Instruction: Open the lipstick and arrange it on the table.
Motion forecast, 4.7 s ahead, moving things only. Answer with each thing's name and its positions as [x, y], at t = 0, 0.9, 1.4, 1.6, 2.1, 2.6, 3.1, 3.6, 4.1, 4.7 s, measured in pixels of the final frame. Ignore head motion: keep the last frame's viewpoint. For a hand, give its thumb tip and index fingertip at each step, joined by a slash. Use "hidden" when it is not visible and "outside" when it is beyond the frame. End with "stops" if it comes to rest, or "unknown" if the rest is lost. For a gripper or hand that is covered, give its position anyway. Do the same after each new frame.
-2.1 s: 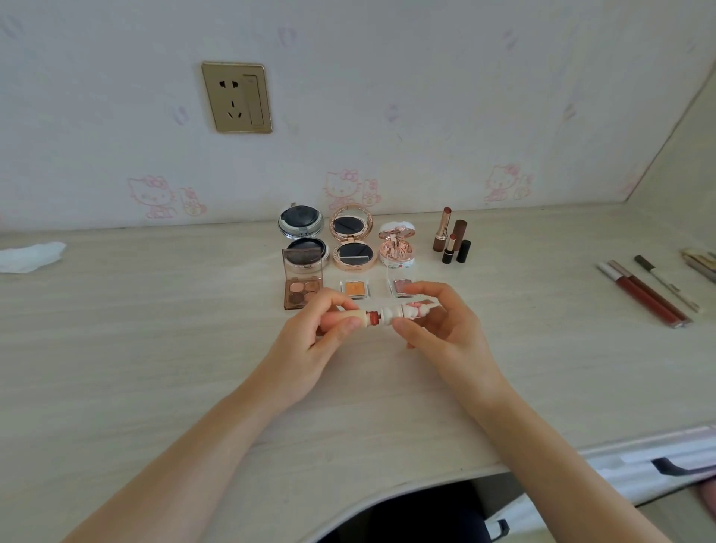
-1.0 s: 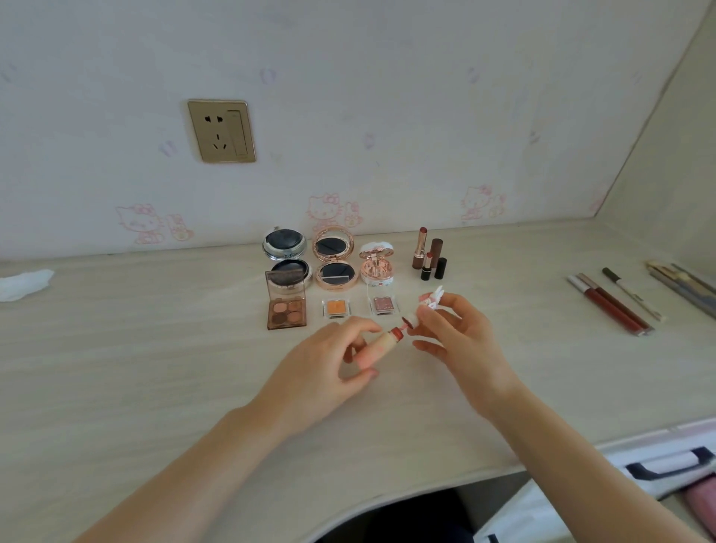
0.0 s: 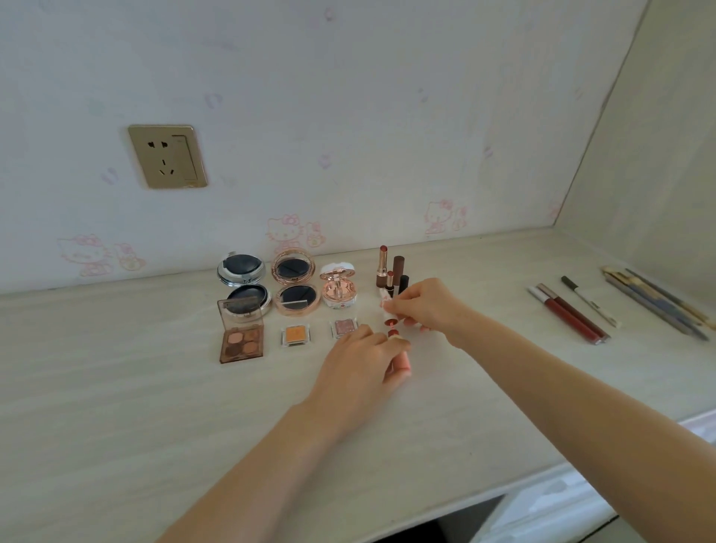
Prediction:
pink lip gloss with white decorated cap: [394, 333] [379, 336] stops
brown lip gloss with rose-gold cap: [574, 311] [574, 311] [574, 311] [574, 311] [574, 311] [579, 312] [589, 285] [589, 263] [480, 286] [315, 357]
left hand: [406, 359]/[413, 342] [400, 369]/[402, 351] [450, 348]/[450, 335] [501, 343]/[502, 334] [548, 301]/[550, 293] [551, 288]/[539, 278] [578, 276]/[570, 253] [581, 267]/[573, 261] [479, 285]/[477, 274] [321, 361]/[333, 348]
right hand: [383, 304]/[393, 316] [378, 305]/[387, 317] [485, 317]/[480, 311] [547, 319]/[540, 313] [607, 318]/[598, 311] [589, 316]/[586, 310] [599, 308]/[590, 300] [585, 286]/[596, 282] [475, 323]/[474, 322] [347, 329]/[343, 350]

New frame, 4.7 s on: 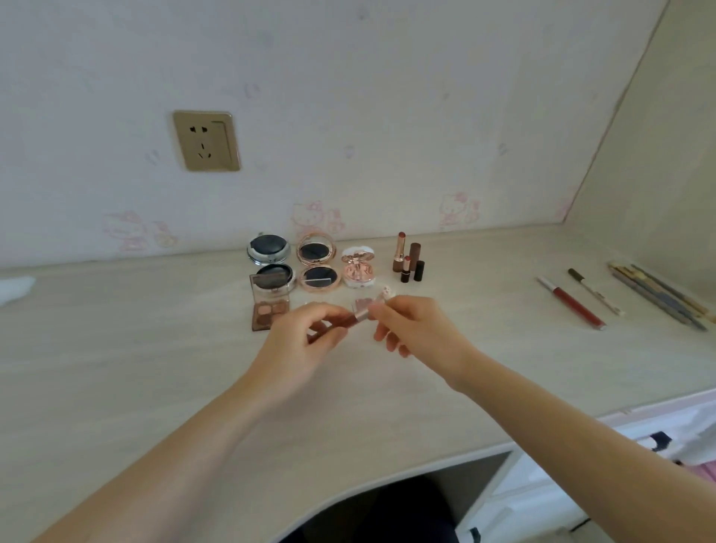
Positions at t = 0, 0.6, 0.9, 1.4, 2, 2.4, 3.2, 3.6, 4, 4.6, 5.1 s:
brown lip gloss with rose-gold cap: [345, 321] [324, 353] [324, 355] [322, 353] [325, 353] [325, 352] [331, 346] [344, 339] [392, 337] [440, 329] [419, 324]
left hand: [345, 330]/[358, 317] [314, 363]/[317, 347] [316, 362]/[322, 347] [313, 361]/[317, 345] [314, 361]/[317, 346] [314, 362]/[317, 346] [312, 358]/[314, 341] [316, 357]/[325, 333] [381, 382]/[390, 364] [464, 387]/[463, 361] [454, 369]/[451, 358]
right hand: [371, 301]/[366, 320] [344, 344]/[341, 355] [349, 359]/[343, 347] [351, 353]/[344, 347] [346, 356]/[353, 344] [353, 342]/[346, 354] [368, 343]/[360, 325] [386, 317]/[387, 303] [426, 295]/[419, 283] [432, 273]/[429, 269] [408, 283]/[406, 278]

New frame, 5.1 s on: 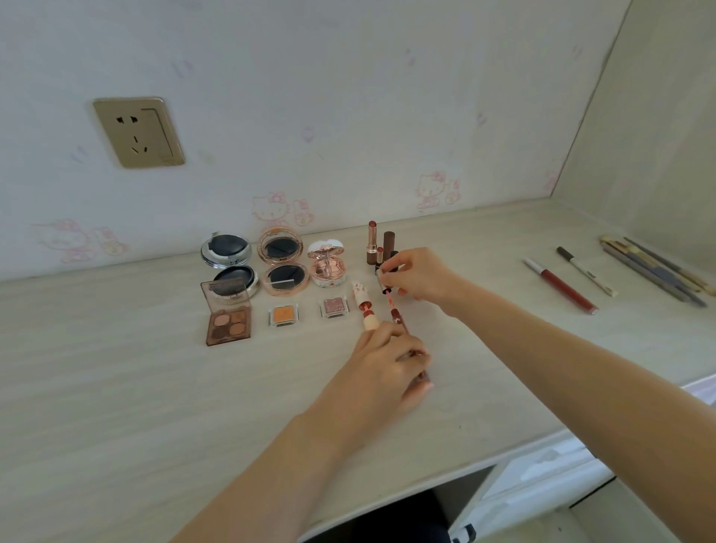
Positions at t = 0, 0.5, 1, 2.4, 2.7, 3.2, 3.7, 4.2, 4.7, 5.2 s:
brown lip gloss with rose-gold cap: [398, 320] [386, 318] [387, 317] [374, 336] stops
red lip gloss with silver cap: [560, 284] [560, 284] [560, 284] [557, 281] [554, 282] [537, 283] [434, 276] [309, 286] [272, 337] [279, 368]
left hand: [431, 374]/[429, 361] [417, 371]/[417, 364] [418, 371]/[420, 357] [514, 262]/[520, 243] [522, 268]/[526, 256] [504, 269]/[500, 270] [397, 239]/[399, 243] [310, 286]/[315, 275] [271, 343]/[280, 326] [271, 380]/[269, 359]
right hand: [381, 277]/[380, 272] [372, 280]/[373, 276] [391, 277]/[388, 273] [568, 288]/[572, 276] [573, 290]/[567, 284] [558, 291]/[552, 285] [465, 312]/[464, 298] [338, 337]/[336, 330] [306, 341]/[307, 335] [312, 353]/[306, 363]

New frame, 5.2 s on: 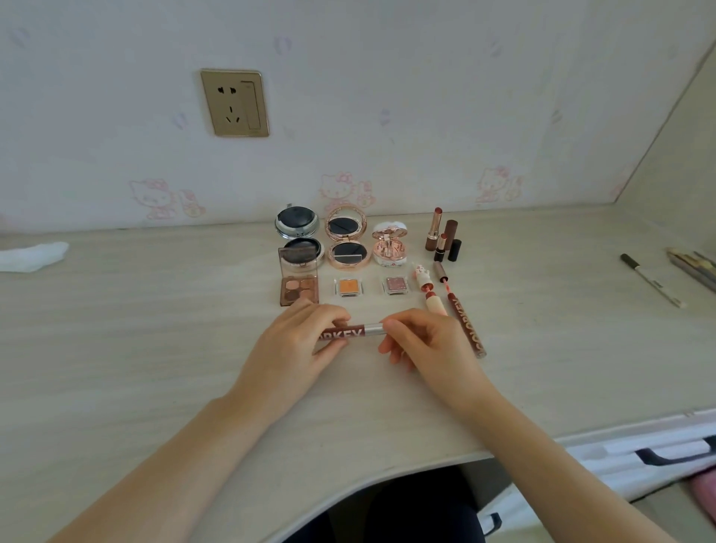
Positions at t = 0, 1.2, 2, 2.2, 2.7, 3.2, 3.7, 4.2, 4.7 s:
red lip gloss with silver cap: [354, 331] [362, 332] [365, 330] [364, 328] [362, 323] [392, 317] [462, 317] [501, 319] [470, 308]
left hand: [345, 342]/[345, 322] [347, 339]/[348, 325] [344, 336]/[345, 321] [342, 335]/[343, 321] [343, 334]/[345, 320] [366, 341]/[381, 316] [479, 387]/[488, 350] [539, 379]/[539, 354] [514, 353]/[516, 342]
right hand: [385, 321]/[379, 330] [392, 316]/[378, 333] [387, 325]/[389, 313] [395, 314]/[383, 331] [400, 314]/[396, 313] [456, 284]/[443, 278] [494, 256]/[490, 256] [498, 259]/[496, 262] [465, 261]/[462, 263]

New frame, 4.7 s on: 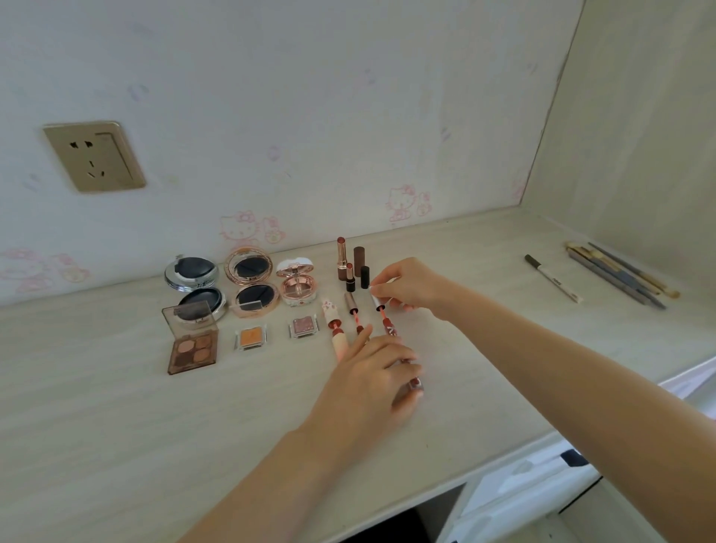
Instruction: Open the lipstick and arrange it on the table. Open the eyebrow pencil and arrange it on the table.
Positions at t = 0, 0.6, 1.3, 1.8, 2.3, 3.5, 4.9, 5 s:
white eyebrow pencil: [553, 279] [553, 279] [553, 279] [553, 279] [553, 279] [547, 279] [272, 327] [250, 336]
dark eyebrow pencil cap: [531, 261] [531, 261] [531, 261] [531, 261] [531, 261] [531, 270] [247, 287] [230, 293]
left hand: [418, 385]/[421, 371] [407, 385]/[412, 376] [407, 383]/[413, 368] [414, 379]/[420, 365] [475, 333]/[483, 327] [525, 265]/[533, 264] [266, 310]/[269, 301] [240, 317]/[247, 311]
right hand: [372, 289]/[370, 291] [367, 291]/[370, 298] [372, 286]/[376, 295] [440, 329]/[432, 318] [545, 330]/[532, 319] [573, 284]/[564, 278] [297, 368]/[297, 368] [270, 380]/[272, 378]

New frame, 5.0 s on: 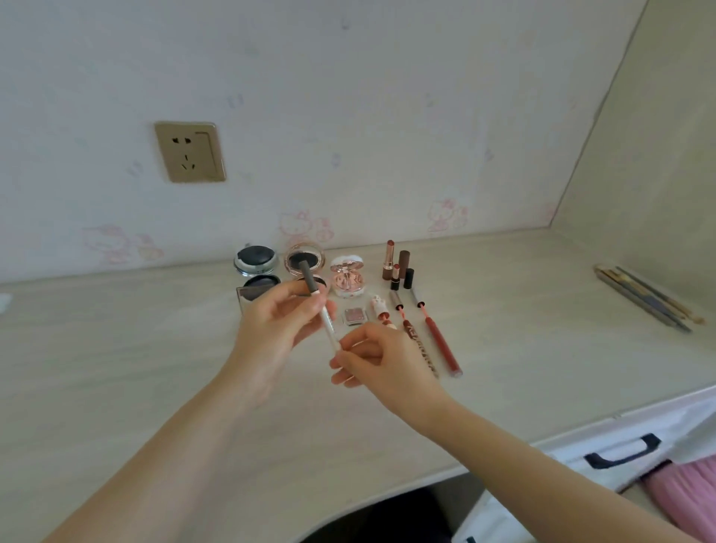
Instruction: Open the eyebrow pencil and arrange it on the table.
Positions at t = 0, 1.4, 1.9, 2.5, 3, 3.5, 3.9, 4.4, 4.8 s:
white eyebrow pencil: [324, 315] [312, 364] [311, 365] [305, 362] [362, 344] [459, 341] [465, 355] [451, 341] [447, 352]
dark eyebrow pencil cap: [309, 277] [325, 362] [323, 363] [345, 350] [433, 329] [494, 310] [478, 303] [458, 311] [452, 317]
left hand: [319, 297]/[324, 293] [318, 365]/[309, 368] [321, 367]/[311, 363] [298, 363]/[309, 343] [361, 352]/[371, 335] [468, 315]/[470, 307] [460, 317]/[453, 328] [473, 355]/[460, 338] [468, 350]/[456, 339]
right hand: [338, 354]/[340, 352] [332, 360]/[328, 351] [332, 363]/[328, 350] [358, 351]/[348, 337] [436, 338]/[429, 324] [494, 317]/[488, 292] [477, 306]/[473, 294] [456, 316]/[452, 303] [451, 320]/[446, 309]

